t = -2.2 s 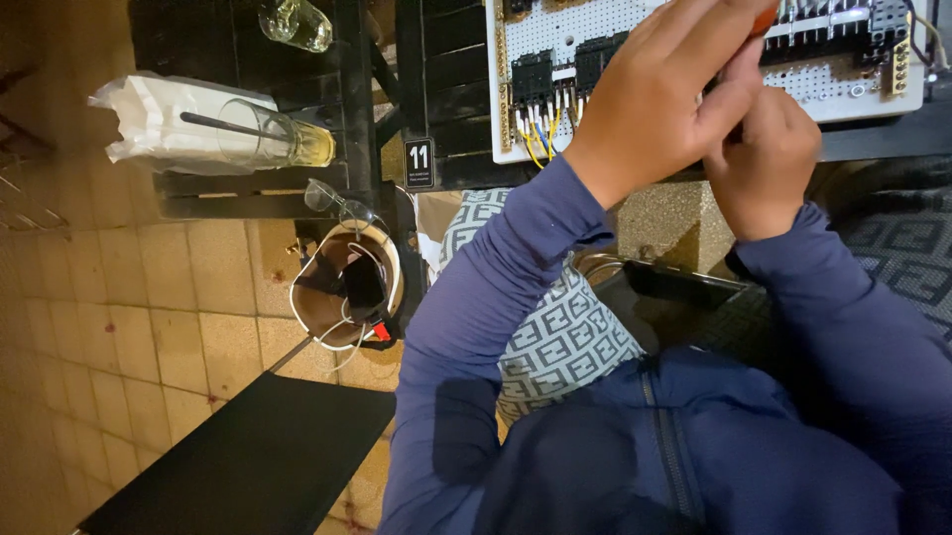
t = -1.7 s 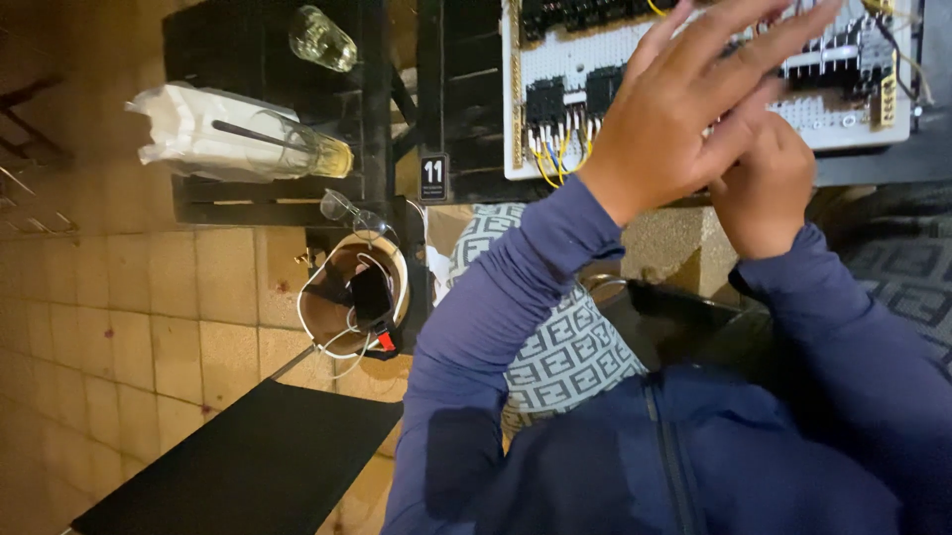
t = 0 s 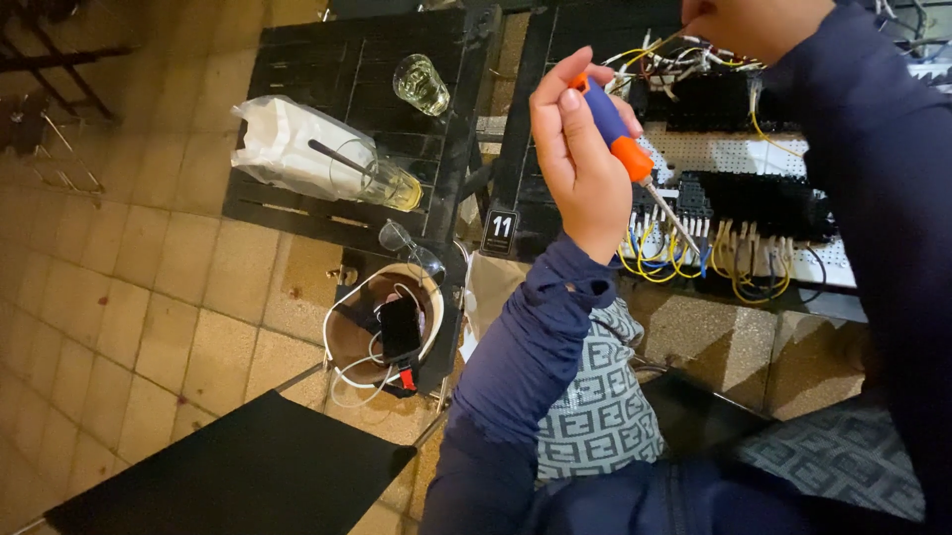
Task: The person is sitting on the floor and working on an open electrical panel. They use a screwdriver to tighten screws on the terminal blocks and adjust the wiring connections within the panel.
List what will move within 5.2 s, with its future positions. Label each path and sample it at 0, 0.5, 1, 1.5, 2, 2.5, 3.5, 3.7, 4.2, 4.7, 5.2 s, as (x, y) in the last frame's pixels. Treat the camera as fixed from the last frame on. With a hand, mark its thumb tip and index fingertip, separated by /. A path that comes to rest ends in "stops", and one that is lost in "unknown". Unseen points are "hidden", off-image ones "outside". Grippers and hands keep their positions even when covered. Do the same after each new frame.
orange and blue screwdriver: (625, 149) (676, 143) (779, 170) (809, 188) (799, 192) (828, 182) (838, 164) (810, 193) (820, 167) (816, 179) (809, 191)
short black wire with white ferrules: hidden hidden (811, 253) (804, 257) (809, 264) (912, 308) (859, 275) hidden hidden hidden hidden
left hand: (568, 99)/(588, 59) (648, 89)/(621, 30) (774, 141)/(782, 101) (807, 174)/(838, 131) (789, 179)/(823, 141) (840, 193)/(871, 155) (849, 177)/(861, 153) (839, 199)/(854, 150) (809, 186)/(846, 144) (819, 186)/(843, 151) (838, 190)/(851, 157)

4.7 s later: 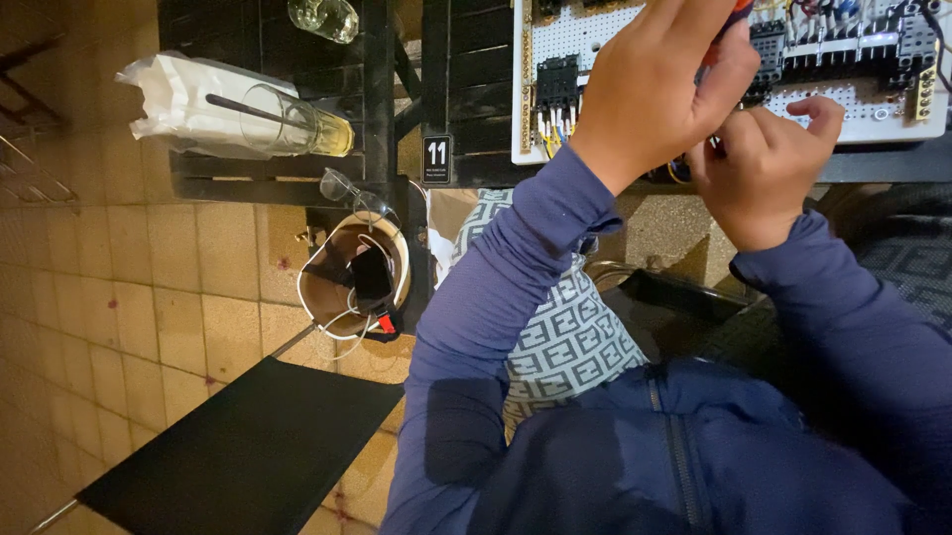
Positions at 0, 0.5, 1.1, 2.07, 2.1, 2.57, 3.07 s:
orange and blue screwdriver: (727, 30) (717, 45) (722, 47) (699, 64) (700, 62) (718, 30) (733, 34)
left hand: (734, 37)/outside (750, 38)/outside (760, 44)/outside (753, 39)/outside (749, 42)/(765, 0) (738, 45)/(742, 14) (763, 49)/(759, 7)

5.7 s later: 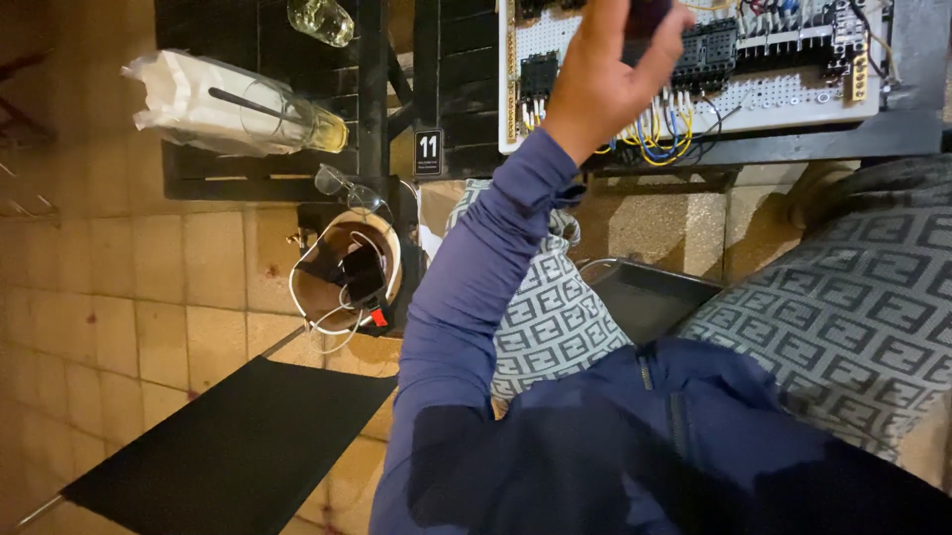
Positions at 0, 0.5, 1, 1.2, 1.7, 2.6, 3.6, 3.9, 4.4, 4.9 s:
orange and blue screwdriver: (646, 21) (703, 6) (743, 29) (752, 27) (752, 33) (752, 43) (731, 60) (745, 36) stops
short black wire with white ferrules: (712, 128) (712, 128) (712, 128) (712, 128) (706, 136) (698, 147) hidden hidden hidden hidden
left hand: (681, 32)/outside (730, 30)/outside (741, 47)/outside (757, 28)/outside (766, 46)/outside (806, 46)/outside (763, 41)/outside (784, 41)/(766, 2) (764, 33)/outside (767, 38)/(777, 5)

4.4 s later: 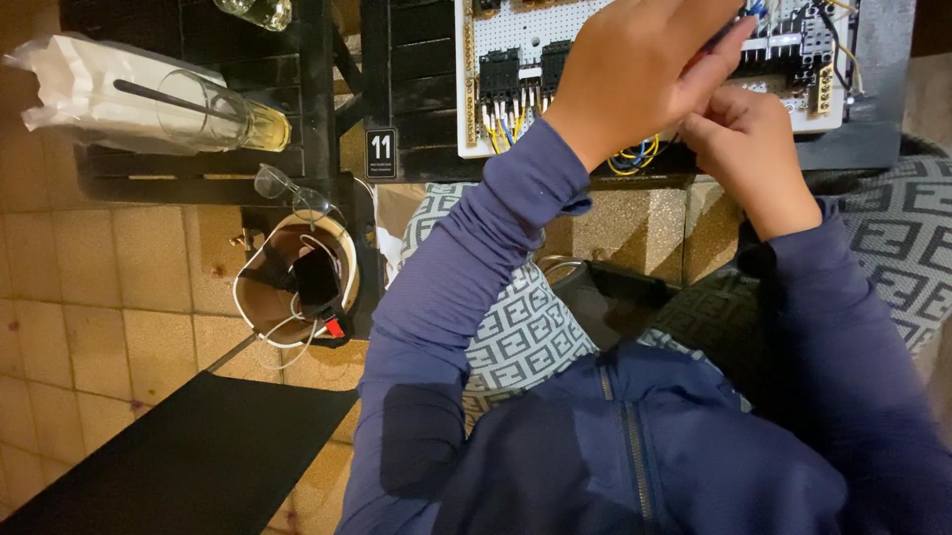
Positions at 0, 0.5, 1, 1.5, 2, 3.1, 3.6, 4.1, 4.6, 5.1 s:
orange and blue screwdriver: (721, 36) (727, 35) (733, 34) (740, 34) hidden hidden hidden hidden hidden (448, 74)
left hand: (741, 34)/outside (745, 39)/(758, 4) (733, 31)/outside (725, 60)/outside (717, 41)/outside outside outside outside outside outside
right hand: (688, 123)/(698, 139) (676, 102)/(687, 124) stops

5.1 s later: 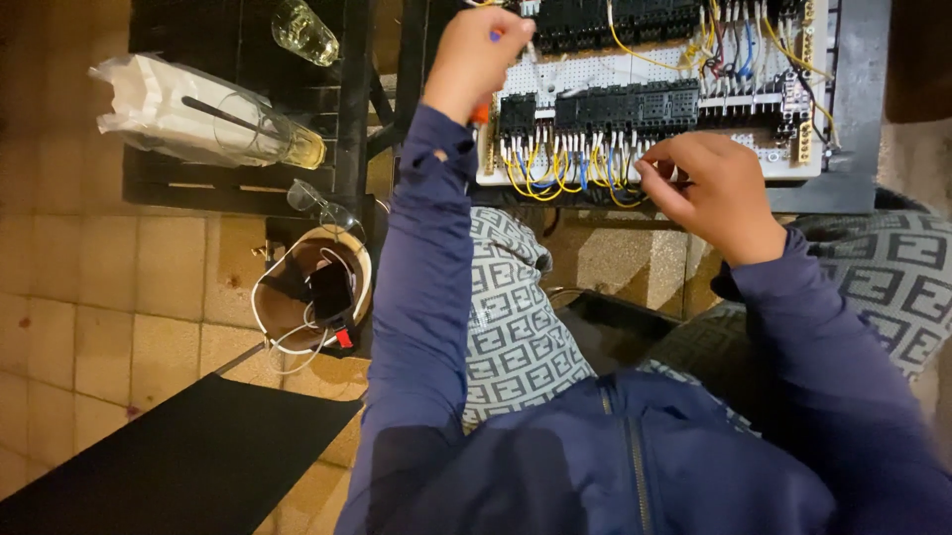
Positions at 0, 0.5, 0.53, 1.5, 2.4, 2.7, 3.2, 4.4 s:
orange and blue screwdriver: (482, 108) (632, 167) (635, 167) hidden hidden hidden hidden (651, 104)
short black wire with white ferrules: (534, 67) (702, 140) (705, 141) (664, 173) (654, 173) hidden hidden hidden
left hand: (530, 19)/(520, 38) (704, 92)/(704, 106) (708, 95)/(708, 107) (653, 72)/(665, 35) (668, 88)/(695, 55) (698, 74)/(695, 45) (671, 79)/(670, 53) (666, 84)/(678, 63)
right hand: (645, 164)/(649, 165) (693, 128)/(703, 114) (697, 128)/(707, 115) (657, 149)/(671, 178) (652, 151)/(665, 177) (655, 151)/(665, 184) (664, 149)/(668, 187) (650, 155)/(668, 185)

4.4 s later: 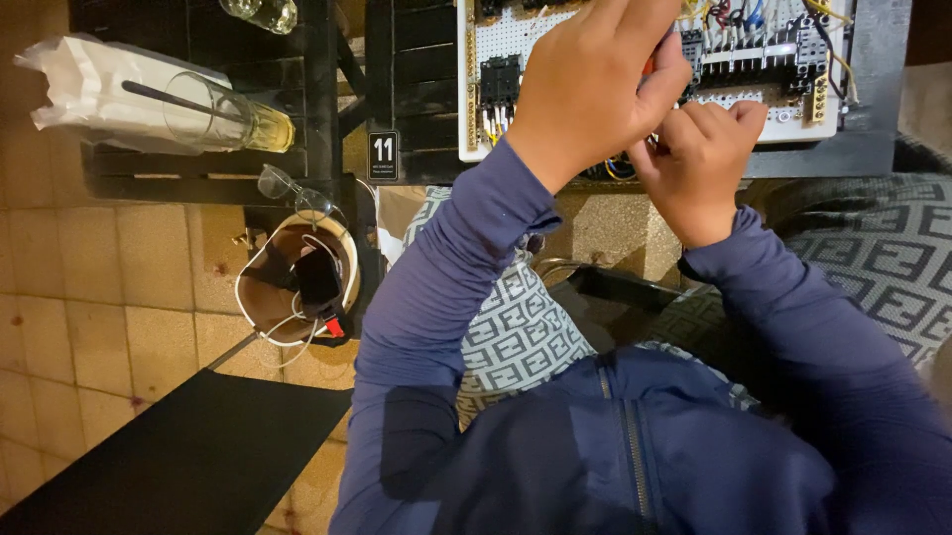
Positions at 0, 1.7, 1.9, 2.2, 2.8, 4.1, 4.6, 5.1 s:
orange and blue screwdriver: (650, 64) (660, 40) (655, 46) (647, 53) (647, 25) (707, 63) hidden hidden
left hand: (668, 39)/(682, 12) (663, 40)/(684, 15) (683, 25)/(671, 23) (679, 41)/outside (673, 44)/outside (714, 72)/(764, 19) (772, 44)/outside unknown
right hand: (648, 119)/(668, 153) (657, 107)/(667, 149) (651, 106)/(659, 141) (646, 105)/(651, 134) (697, 118)/(696, 120) (686, 123)/(700, 118) (697, 122)/(700, 126) (697, 110)/(707, 121)

